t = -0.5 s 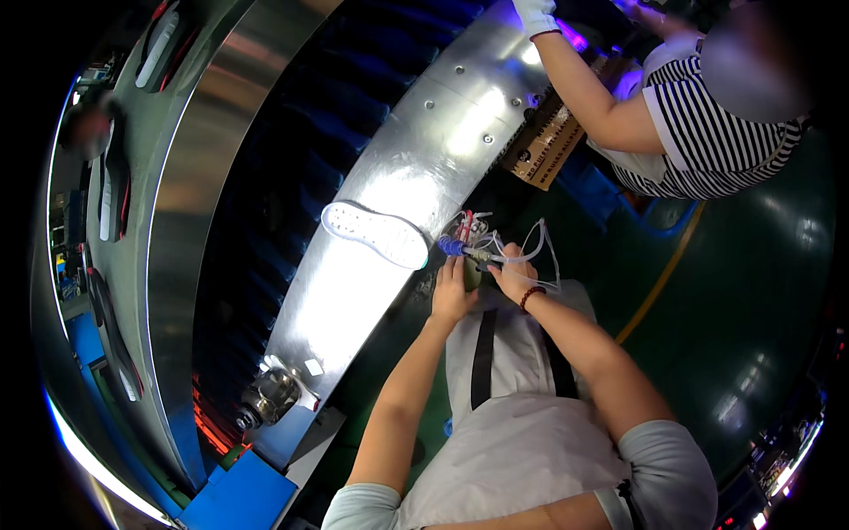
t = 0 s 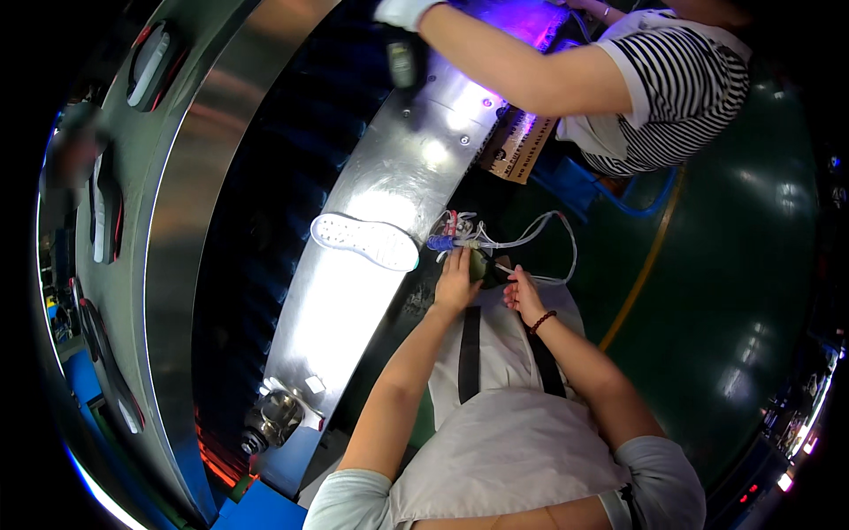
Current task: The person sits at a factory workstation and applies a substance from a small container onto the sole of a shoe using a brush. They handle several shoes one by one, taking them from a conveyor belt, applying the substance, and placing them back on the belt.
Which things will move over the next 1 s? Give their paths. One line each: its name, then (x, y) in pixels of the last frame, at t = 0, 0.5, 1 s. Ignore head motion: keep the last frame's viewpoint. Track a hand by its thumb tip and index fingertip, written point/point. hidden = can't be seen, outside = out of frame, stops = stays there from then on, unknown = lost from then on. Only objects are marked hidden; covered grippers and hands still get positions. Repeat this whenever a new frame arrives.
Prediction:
left hand: (477, 282)/(464, 247) (478, 271)/(479, 241) (467, 285)/(466, 267)
right hand: (517, 264)/(509, 279) (518, 251)/(508, 267) (506, 295)/(509, 299)

